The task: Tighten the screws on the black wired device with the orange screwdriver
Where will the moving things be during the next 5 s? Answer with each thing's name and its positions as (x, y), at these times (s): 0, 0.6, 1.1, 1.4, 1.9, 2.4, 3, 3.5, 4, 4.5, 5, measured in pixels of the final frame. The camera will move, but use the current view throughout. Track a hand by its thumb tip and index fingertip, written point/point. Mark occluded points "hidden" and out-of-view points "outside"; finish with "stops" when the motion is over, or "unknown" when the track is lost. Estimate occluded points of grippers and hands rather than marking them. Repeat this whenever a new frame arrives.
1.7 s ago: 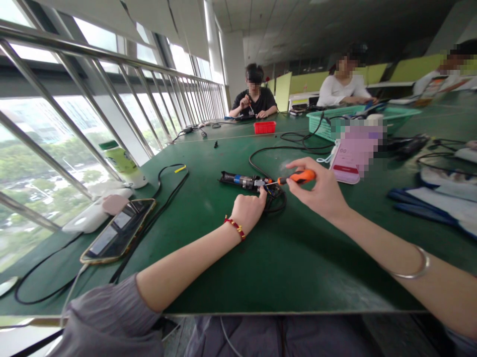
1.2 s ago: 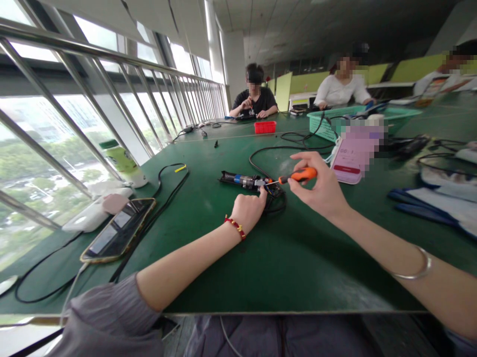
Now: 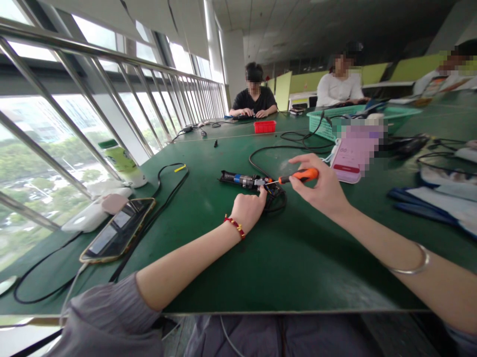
right hand: (289, 179)/(289, 168) (286, 178)/(288, 171) (287, 178)/(288, 178) (287, 180)/(288, 169) (285, 181)/(287, 170) (289, 176)/(289, 172) (291, 178)/(292, 163) (289, 180)/(293, 156) (288, 179)/(295, 150) (287, 178)/(294, 155) (287, 179)/(287, 170)

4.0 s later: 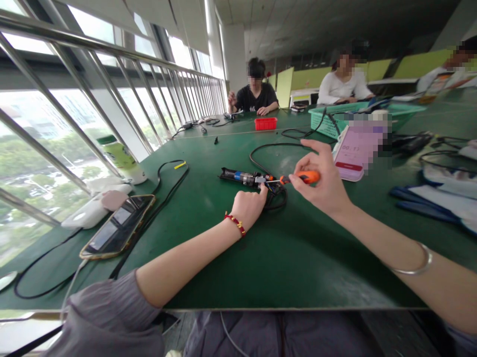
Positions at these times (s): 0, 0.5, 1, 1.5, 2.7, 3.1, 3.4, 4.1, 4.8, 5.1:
orange screwdriver: (295, 178) (296, 181) (297, 180) (297, 179) (296, 180) (296, 180) (295, 182) (294, 173) (296, 182) (291, 192)
left hand: (257, 199)/(261, 185) (257, 200)/(262, 185) (258, 200)/(261, 185) (257, 199)/(262, 185) (257, 198)/(261, 185) (257, 198)/(262, 185) (257, 198)/(261, 185) (257, 198)/(261, 185) (259, 192)/(259, 189) (246, 181)/(247, 166)
right hand: (289, 176)/(297, 147) (289, 176)/(296, 152) (288, 177)/(289, 167) (289, 176)/(290, 168) (287, 178)/(288, 175) (287, 177)/(288, 174) (288, 179)/(289, 163) (289, 180)/(291, 158) (289, 178)/(287, 178) (280, 198)/(279, 197)

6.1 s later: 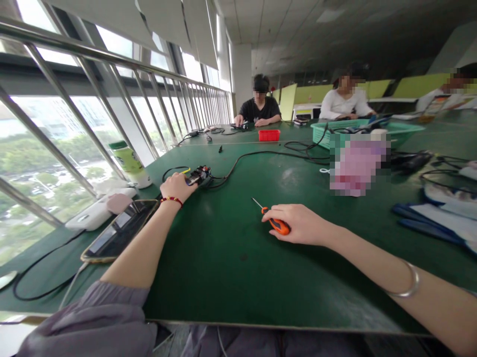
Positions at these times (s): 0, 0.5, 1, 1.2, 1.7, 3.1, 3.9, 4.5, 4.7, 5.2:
orange screwdriver: (273, 220) (273, 220) (280, 198) (291, 183) (289, 187) (289, 190) (280, 198) stops
black wired device with blue band: (191, 178) (190, 175) (197, 168) (234, 179) (255, 193) stops
left hand: (199, 183)/(189, 181) (191, 180)/(186, 175) (199, 174)/(195, 167) (232, 184)/(231, 175) (221, 180)/(227, 176) (250, 205)/(256, 206) (250, 191)/(254, 192) (255, 188)/(258, 187) (255, 188)/(258, 189) (253, 191)/(259, 190)
right hand: (274, 232)/(265, 224) (273, 233)/(264, 224) (277, 208)/(270, 199) (286, 194)/(282, 183) (287, 198)/(281, 186) (285, 202)/(282, 190) (278, 214)/(272, 196) stops

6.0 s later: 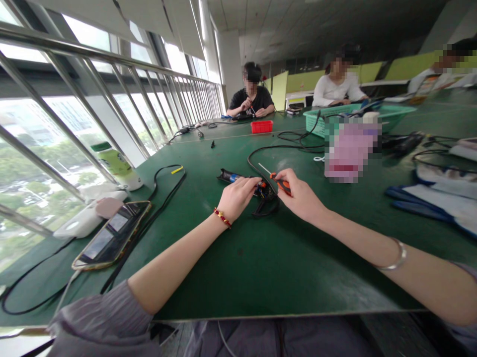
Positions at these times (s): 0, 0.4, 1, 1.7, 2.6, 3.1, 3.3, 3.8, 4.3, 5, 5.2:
orange screwdriver: (279, 180) (278, 181) (279, 180) (280, 177) (290, 183) (287, 183) (288, 183) (284, 186) (284, 187) (283, 188) (282, 181)
left hand: (254, 187)/(260, 181) (253, 187)/(261, 181) (255, 188)/(263, 183) (256, 189)/(263, 185) (253, 190)/(250, 178) stops
right hand: (280, 191)/(276, 181) (280, 191)/(273, 182) (281, 191)/(273, 182) (280, 184)/(281, 173) (285, 180)/(289, 183) (284, 179)/(286, 182) (288, 177)/(286, 175) (282, 186)/(282, 175) (281, 188)/(281, 181) (280, 188)/(278, 179) (284, 187)/(281, 165)

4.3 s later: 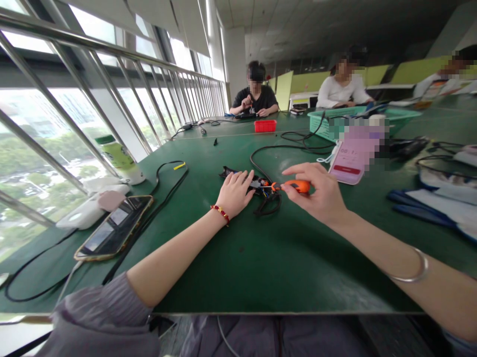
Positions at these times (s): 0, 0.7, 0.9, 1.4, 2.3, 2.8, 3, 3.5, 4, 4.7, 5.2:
left hand: (254, 190)/(254, 173) (253, 190)/(254, 175) (252, 190)/(253, 176) (247, 193)/(251, 176) (244, 191)/(254, 172) (242, 194)/(252, 176) (242, 195)/(251, 177) (240, 199)/(248, 180) (244, 189)/(255, 167) (244, 190)/(254, 171) (244, 194)/(252, 176)
right hand: (285, 186)/(285, 180) (284, 187)/(282, 178) (288, 186)/(286, 164) (286, 187)/(283, 170) (286, 185)/(285, 167) (286, 183)/(286, 173) (289, 183)/(287, 166) (288, 182)/(287, 173) (287, 184)/(285, 173) (288, 184)/(285, 167) (287, 184)/(286, 172)

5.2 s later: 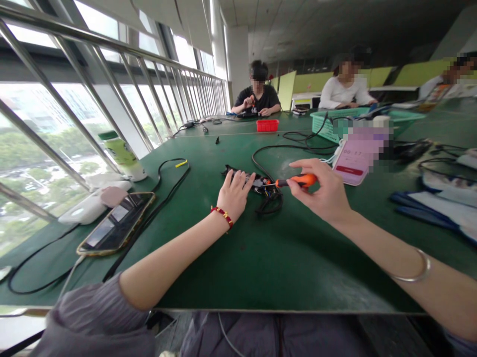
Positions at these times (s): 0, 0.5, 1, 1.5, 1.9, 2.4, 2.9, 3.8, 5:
left hand: (245, 193)/(254, 175) (244, 197)/(252, 179) (242, 185)/(253, 167) (243, 184)/(257, 167) (242, 187)/(256, 170) (244, 191)/(252, 175) (242, 193)/(252, 178) (251, 198)/(255, 184) (263, 202)/(269, 182)
right hand: (290, 183)/(289, 171) (291, 182)/(291, 173) (288, 183)/(287, 177) (290, 183)/(288, 171) (289, 183)/(288, 176) (291, 184)/(288, 168) (290, 185)/(288, 167) (301, 172)/(297, 170) (299, 182)/(296, 163)

